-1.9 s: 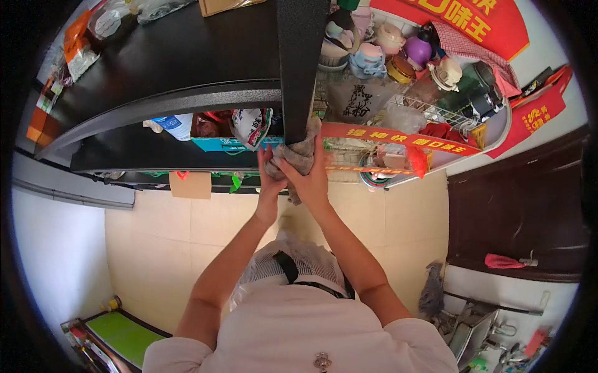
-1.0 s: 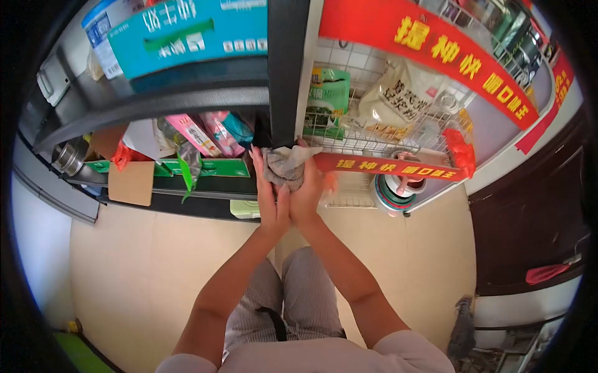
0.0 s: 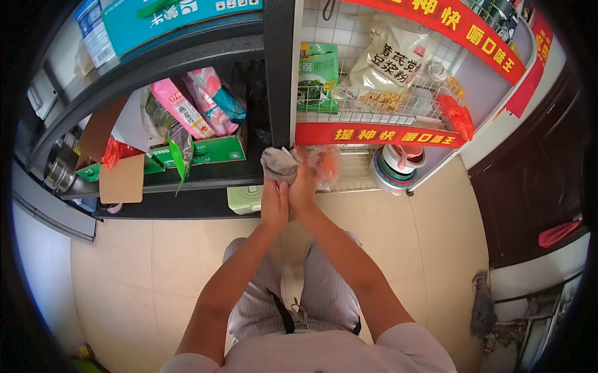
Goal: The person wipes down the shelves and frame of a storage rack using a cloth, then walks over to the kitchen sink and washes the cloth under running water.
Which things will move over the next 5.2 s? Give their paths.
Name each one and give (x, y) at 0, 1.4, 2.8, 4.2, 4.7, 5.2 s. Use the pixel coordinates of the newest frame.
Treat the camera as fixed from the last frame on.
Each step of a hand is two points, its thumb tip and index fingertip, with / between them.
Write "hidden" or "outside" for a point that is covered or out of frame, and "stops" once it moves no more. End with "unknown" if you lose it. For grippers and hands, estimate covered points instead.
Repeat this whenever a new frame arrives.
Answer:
grey cleaning cloth: (280, 164) (282, 193) (282, 177) (229, 188) (155, 208) (227, 193)
left hand: (283, 182)/(272, 164) (288, 204)/(280, 192) (288, 189)/(267, 175) (169, 215)/(172, 210) (144, 237)/(147, 232) (127, 238)/(129, 233)
right hand: (289, 166)/(295, 148) (296, 187)/(295, 174) (293, 171)/(295, 154) (235, 190)/(228, 172) (163, 200)/(155, 183) (238, 191)/(234, 169)

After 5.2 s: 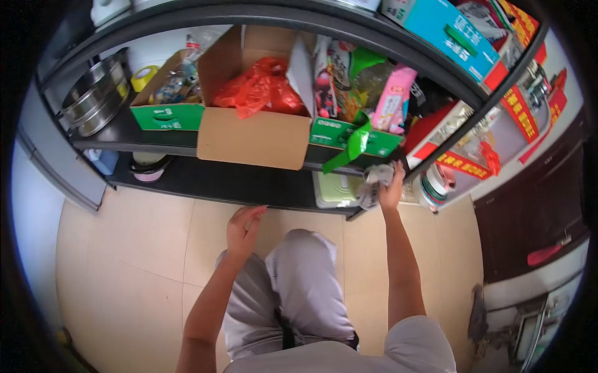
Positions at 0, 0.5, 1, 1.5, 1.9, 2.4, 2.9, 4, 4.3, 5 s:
grey cleaning cloth: (376, 182) (286, 187) (195, 193) (176, 165) (172, 142) (142, 140) (116, 133) (108, 117) (111, 122) (113, 123)
left hand: (256, 214)/(263, 207) (271, 182)/(282, 191) (187, 197)/(197, 184) (174, 163)/(167, 161) (192, 150)/(177, 141) (151, 133)/(147, 137) (128, 122)/(124, 125) (114, 117)/(114, 106) (127, 112)/(130, 110) (114, 133)/(118, 121)
right hand: (387, 182)/(395, 163) (290, 188)/(281, 171) (209, 202)/(188, 189) (219, 205)/(205, 193) (195, 177)/(180, 159) (165, 161)/(158, 132) (127, 153)/(126, 128) (113, 116)/(117, 102) (128, 97)/(135, 92) (113, 122)/(122, 107)

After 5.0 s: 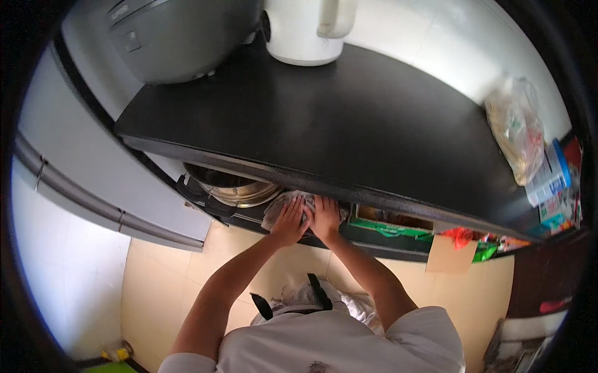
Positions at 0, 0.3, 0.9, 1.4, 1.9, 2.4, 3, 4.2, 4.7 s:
grey cleaning cloth: (301, 209) (281, 203) (283, 203) (310, 208) (312, 209) (314, 211) (319, 206) (307, 195) (297, 213)
left hand: (308, 224)/(301, 203) (311, 199)/(308, 193) (313, 209)/(311, 191) (309, 231)/(306, 203) (325, 191)/(321, 174) (315, 231)/(311, 204) (322, 214)/(318, 191) (315, 200)/(313, 180) (301, 238)/(308, 231)
right hand: (306, 211)/(316, 193) (307, 183)/(319, 171) (309, 189)/(321, 177) (313, 211)/(322, 201) (329, 190)/(335, 180) (316, 213)/(325, 201) (320, 210)/(332, 195) (313, 193)/(320, 179) (305, 224)/(313, 215)

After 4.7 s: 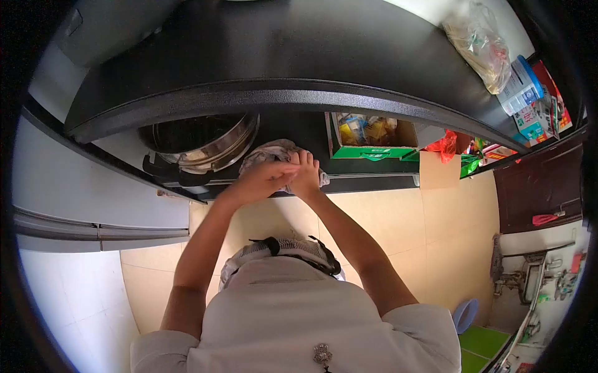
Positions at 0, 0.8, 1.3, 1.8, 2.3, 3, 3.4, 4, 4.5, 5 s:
grey cleaning cloth: (277, 159) (266, 166) (266, 165) (265, 163) (278, 160) (287, 137) (291, 150) (294, 150) (326, 147) (294, 141)
left hand: (292, 178)/(297, 169) (75, 297)/(64, 265) (76, 267)/(68, 238) (138, 209)/(140, 180) (285, 170)/(278, 147) (292, 149)/(282, 128) (300, 159)/(288, 136) (303, 165)/(291, 138) (293, 131)/(292, 118) (298, 146)/(292, 132)
right hand: (288, 169)/(293, 156) (283, 160)/(288, 149) (283, 160)/(288, 150) (284, 160)/(288, 148) (286, 164)/(289, 149) (290, 146)/(294, 125) (292, 154)/(299, 131) (295, 157)/(302, 135) (293, 131)/(302, 114) (294, 140)/(302, 121)

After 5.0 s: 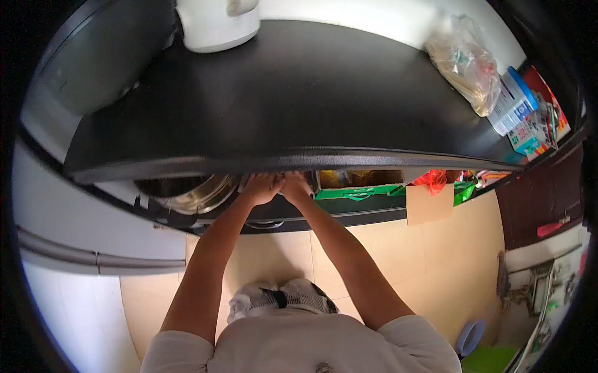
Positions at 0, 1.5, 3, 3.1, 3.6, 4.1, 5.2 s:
grey cleaning cloth: (278, 182) (120, 247) (116, 245) (117, 252) (122, 264) (94, 232) (124, 200)
left hand: (282, 187)/(277, 173) (106, 249)/(102, 232) (101, 253)/(108, 241) (101, 256)/(107, 245) (116, 280)/(110, 273) (75, 223)/(65, 210) (122, 196)/(112, 184)
right hand: (277, 181)/(285, 161) (170, 258)/(167, 242) (126, 250)/(129, 235) (126, 257)/(127, 243) (129, 233)/(133, 231) (100, 200)/(105, 189) (129, 186)/(132, 176)

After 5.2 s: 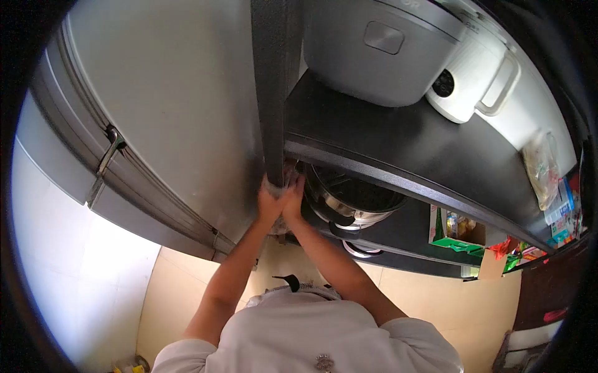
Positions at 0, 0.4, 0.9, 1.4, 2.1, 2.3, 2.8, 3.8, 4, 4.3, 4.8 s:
grey cleaning cloth: (279, 189) (276, 173) (277, 180) (279, 176) (275, 189) (272, 188) (274, 189) (275, 197) (273, 185) (269, 175) (276, 192)
left hand: (292, 186)/(278, 167) (292, 167)/(273, 148) (289, 175)/(276, 161) (292, 174)/(277, 162) (289, 185)/(279, 171) (288, 187)/(279, 176) (291, 188)/(278, 176) (288, 201)/(282, 191) (291, 186)/(283, 174) (290, 180)/(282, 164) (295, 191)/(285, 175)
right hand: (286, 177)/(287, 167) (290, 160)/(285, 152) (284, 173)/(290, 165) (294, 170)/(296, 159) (283, 177)/(287, 166) (276, 179)/(274, 173) (289, 180)/(280, 171) (278, 191)/(276, 190) (285, 175)/(275, 171) (284, 172)/(279, 165) (292, 183)/(282, 179)

